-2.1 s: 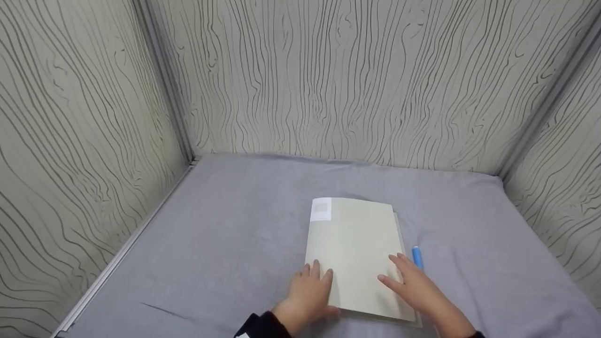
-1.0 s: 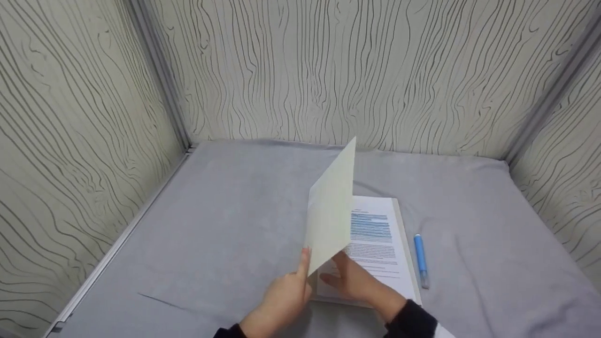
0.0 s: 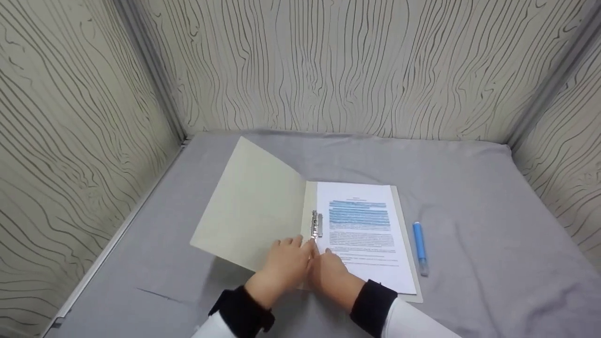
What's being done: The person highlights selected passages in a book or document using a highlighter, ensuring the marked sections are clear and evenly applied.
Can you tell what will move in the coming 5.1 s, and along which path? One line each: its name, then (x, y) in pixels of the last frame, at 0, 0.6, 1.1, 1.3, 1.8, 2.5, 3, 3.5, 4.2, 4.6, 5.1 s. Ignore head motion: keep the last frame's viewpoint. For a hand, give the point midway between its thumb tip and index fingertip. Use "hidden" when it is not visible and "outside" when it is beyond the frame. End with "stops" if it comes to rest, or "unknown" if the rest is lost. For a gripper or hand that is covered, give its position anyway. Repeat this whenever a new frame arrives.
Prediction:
blue highlighter: (420, 243) (420, 243) (420, 234) (420, 234) (419, 245) (389, 244) (397, 245) (409, 239) (430, 228) (419, 228) (409, 228)
clear highlighter cap: (424, 268) (424, 268) (425, 273) (426, 274) (427, 279) (362, 260) (365, 255) hidden hidden hidden (351, 324)
left hand: (321, 263) (322, 263) (324, 264) (325, 264) (325, 264) (371, 270) (378, 270) unknown
right hand: (319, 271) (351, 264) (422, 245) (427, 247) (429, 258) (379, 255) (385, 251) unknown

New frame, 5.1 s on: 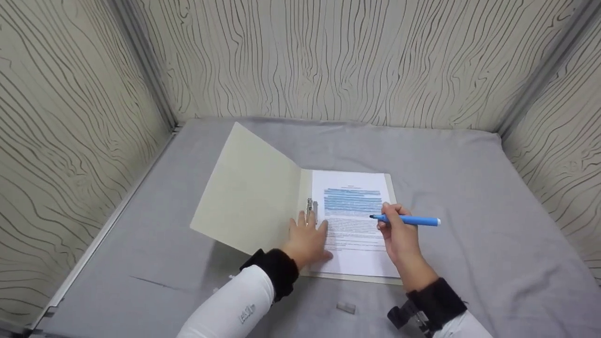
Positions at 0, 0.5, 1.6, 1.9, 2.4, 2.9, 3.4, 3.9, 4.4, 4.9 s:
blue highlighter: (407, 220) (372, 208) (347, 196) (347, 196) (345, 196) (341, 195) (342, 194) (344, 194) stops
left hand: (339, 247) (333, 241) stops
right hand: (391, 215) (360, 214) (338, 208) (337, 209) (336, 210) (333, 211) (334, 212) (336, 212) (338, 212) (341, 212)

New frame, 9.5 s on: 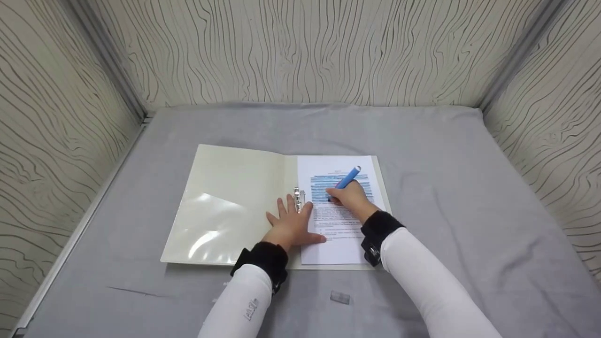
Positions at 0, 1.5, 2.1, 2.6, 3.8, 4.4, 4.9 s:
blue highlighter: (346, 181) (346, 181) (348, 181) (351, 181) (354, 181) stops
right hand: (339, 199) (339, 198) (341, 199) (343, 199) (347, 199) stops

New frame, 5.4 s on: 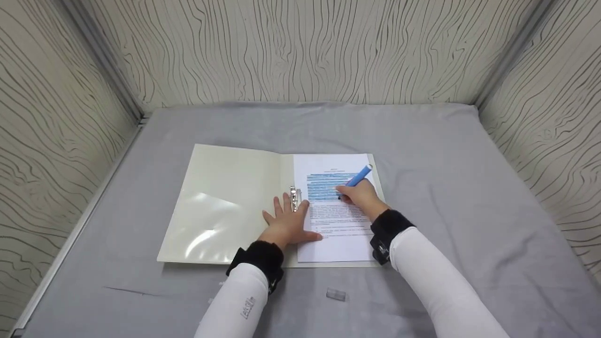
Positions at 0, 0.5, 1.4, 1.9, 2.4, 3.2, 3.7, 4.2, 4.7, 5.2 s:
blue highlighter: (356, 179) (358, 180) (359, 180) (360, 180) (363, 179) (368, 179) (369, 179) (371, 179) stops
right hand: (349, 196) (351, 196) (353, 196) (353, 197) (356, 196) (359, 196) (361, 196) stops

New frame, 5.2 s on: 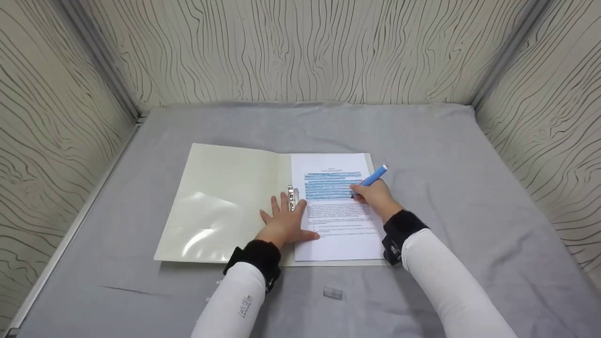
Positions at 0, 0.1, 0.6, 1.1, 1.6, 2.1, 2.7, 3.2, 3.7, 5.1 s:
blue highlighter: (371, 179) (371, 179) (372, 179) (374, 179) (375, 179) (377, 180) (380, 179) (383, 179) (384, 179) (345, 178)
right hand: (363, 196) (363, 196) (364, 196) (365, 196) (367, 196) (369, 196) (371, 196) (374, 196) (375, 196) (336, 192)

